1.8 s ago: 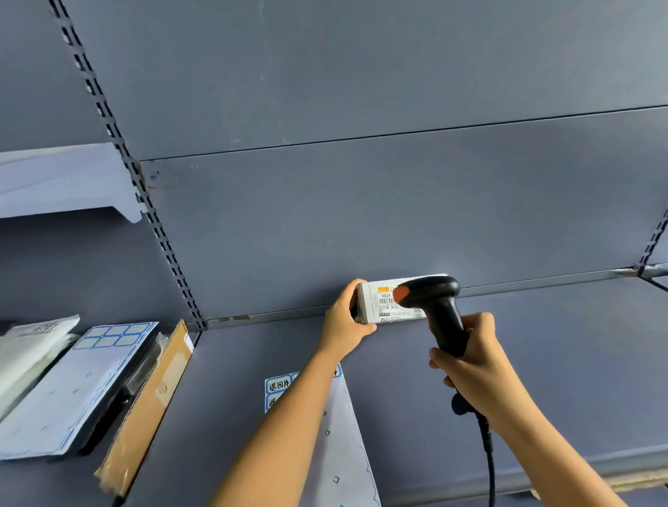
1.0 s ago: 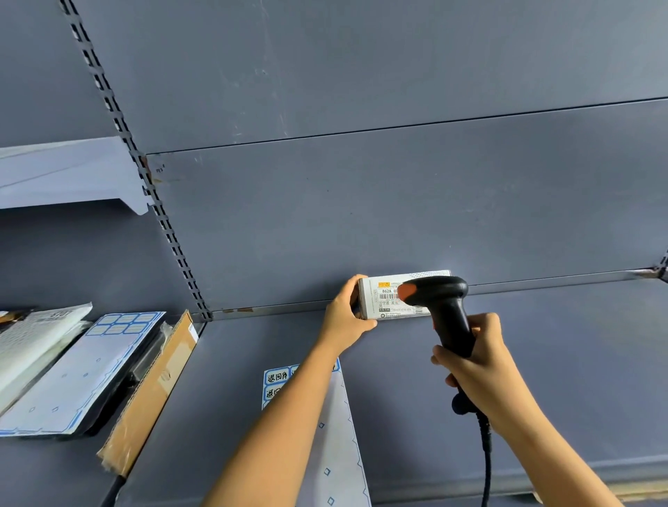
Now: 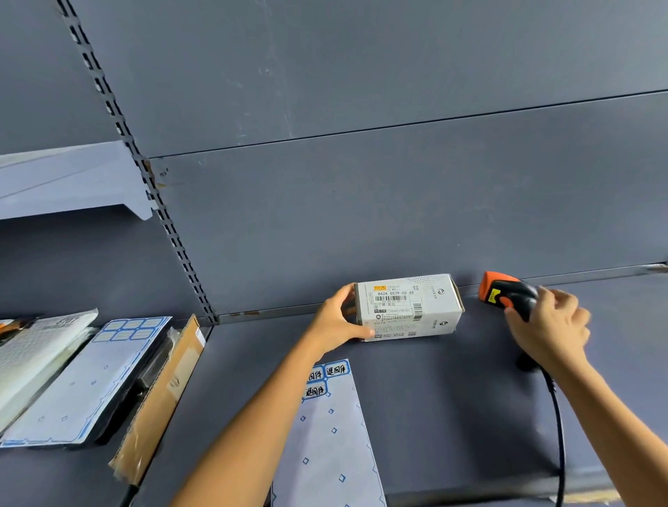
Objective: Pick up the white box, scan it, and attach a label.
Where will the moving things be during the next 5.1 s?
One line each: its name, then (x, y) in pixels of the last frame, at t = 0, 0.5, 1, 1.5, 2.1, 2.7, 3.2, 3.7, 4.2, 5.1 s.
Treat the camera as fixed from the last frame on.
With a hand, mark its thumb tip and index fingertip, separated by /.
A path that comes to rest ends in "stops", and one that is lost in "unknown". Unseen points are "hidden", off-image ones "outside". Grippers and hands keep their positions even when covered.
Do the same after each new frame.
white box: (408, 307) (403, 321) (411, 321) (411, 321) (411, 321) (408, 321) (420, 321) (409, 316) (407, 318) (454, 323)
blue-bordered label sticker: (315, 390) (315, 390) (315, 390) (314, 388) (379, 346) (451, 298) (450, 303) (454, 302) (457, 304) (515, 325)
left hand: (370, 335)/(366, 290) (374, 342)/(364, 300) (317, 394)/(318, 364) (316, 397)/(315, 376) (314, 397)/(314, 373) (373, 315)/(376, 299) (435, 314)/(441, 298) (441, 331)/(447, 309) (429, 330)/(449, 304) (379, 310)/(389, 297)
right hand: (507, 308)/(538, 293) (426, 338)/(427, 287) (326, 378)/(318, 372) (319, 390)/(319, 388) (313, 370)/(314, 372) (471, 301)/(459, 301) (468, 305)/(463, 304) (465, 306)/(462, 305) (441, 339)/(463, 288) (480, 363)/(503, 313)

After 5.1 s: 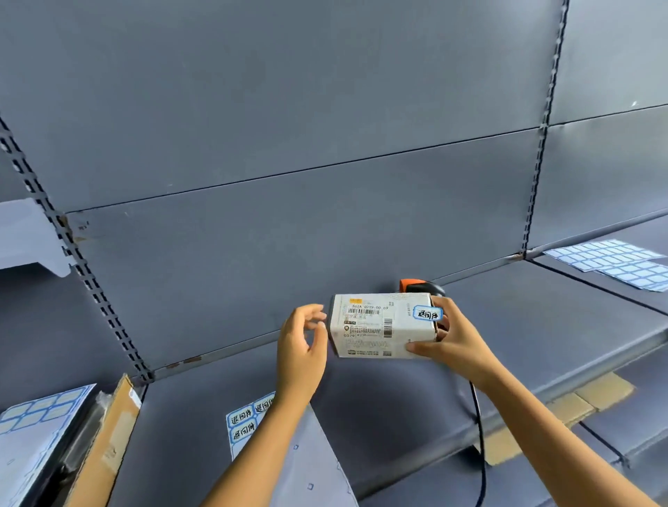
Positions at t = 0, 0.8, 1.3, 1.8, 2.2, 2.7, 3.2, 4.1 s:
white box: (384, 325) outside hidden hidden hidden outside outside outside
blue-bordered label sticker: (427, 314) hidden hidden hidden hidden outside outside hidden
left hand: (320, 323)/(327, 310) outside unknown

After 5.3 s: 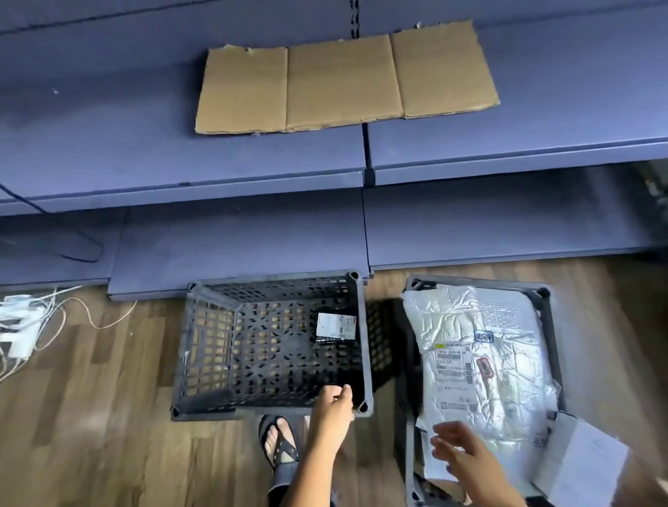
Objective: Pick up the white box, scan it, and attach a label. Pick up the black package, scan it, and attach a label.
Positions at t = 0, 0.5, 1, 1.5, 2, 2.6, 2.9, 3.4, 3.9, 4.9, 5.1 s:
black package: (335, 327) (335, 327) (335, 327) (332, 325) (306, 327) outside hidden hidden outside outside outside
left hand: (345, 386)/(345, 399) (265, 340)/(263, 346) (282, 340)/(284, 341) (285, 341)/(288, 341) (252, 353)/(256, 352) outside outside unknown
right hand: (430, 445)/(429, 439) (288, 370)/(288, 366) (316, 334)/(310, 339) (325, 332)/(323, 333) (306, 337)/(311, 331) outside unknown

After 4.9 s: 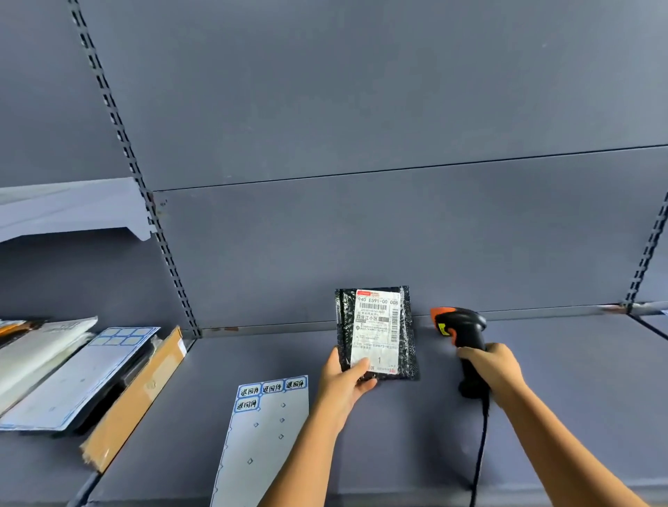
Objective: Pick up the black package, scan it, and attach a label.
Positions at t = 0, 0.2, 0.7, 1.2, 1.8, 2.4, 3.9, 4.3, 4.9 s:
black and orange barcode scanner: (466, 339) (470, 330) (417, 339) (424, 335) (473, 344) stops
black package: (376, 332) (375, 331) (374, 334) (375, 334) (378, 337) (357, 353) (374, 390) stops
left hand: (368, 362)/(362, 346) (366, 362)/(360, 347) (368, 362)/(363, 346) (368, 362)/(363, 346) (368, 366)/(364, 350) (342, 375)/(341, 368) (264, 411)/(249, 384) (264, 411)/(250, 388) (253, 409)/(246, 409)
right hand: (460, 353)/(468, 362) (452, 350)/(467, 338) (404, 372)/(422, 352) (409, 369)/(427, 349) (470, 353)/(478, 366) (385, 357)/(380, 350) (250, 401)/(245, 397) (249, 403)/(245, 397) (263, 398)/(255, 398)

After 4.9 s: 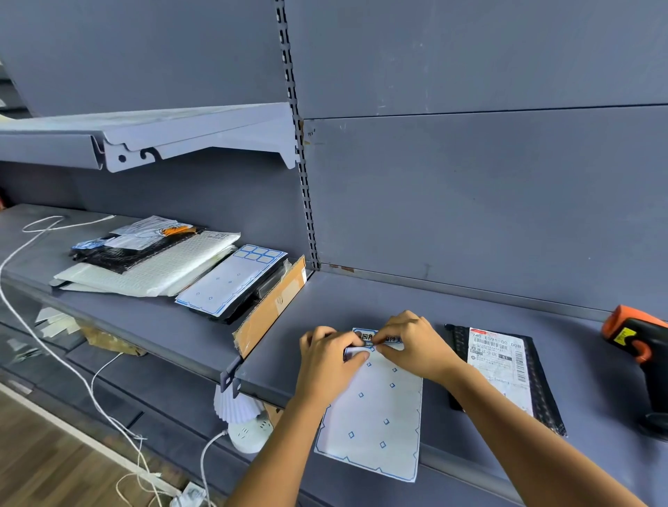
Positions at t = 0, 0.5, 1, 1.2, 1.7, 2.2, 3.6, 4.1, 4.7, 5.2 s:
left hand: (368, 349)/(361, 347) (366, 351)/(358, 353) (369, 354)/(363, 352) (367, 355)/(363, 353) (369, 353)/(366, 352) (368, 351)/(367, 352) (361, 341)/(358, 348) (361, 341)/(358, 348) (351, 335)/(351, 341) (344, 328)/(344, 335)

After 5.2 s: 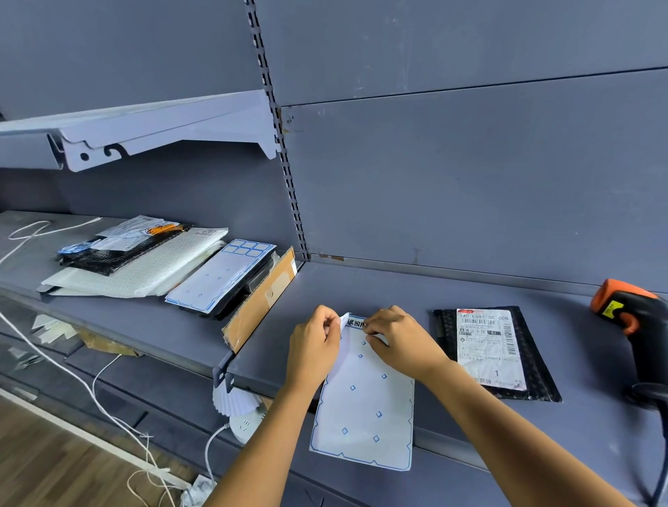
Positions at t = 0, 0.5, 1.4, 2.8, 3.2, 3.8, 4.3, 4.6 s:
black package: (494, 351) (494, 351) (494, 351) (493, 349) (501, 323) outside hidden hidden
blue-bordered label sticker: (343, 320) (341, 309) (524, 330) (517, 336) (545, 316) hidden hidden hidden
left hand: (334, 317)/(334, 324) (333, 307)/(332, 316) (494, 365)/(491, 360) (501, 352)/(491, 329) (421, 332)/(436, 334) outside unknown
right hand: (372, 331)/(367, 334) (360, 303)/(367, 314) (542, 335)/(549, 342) (515, 358)/(518, 355) (531, 345)/(518, 324) unknown

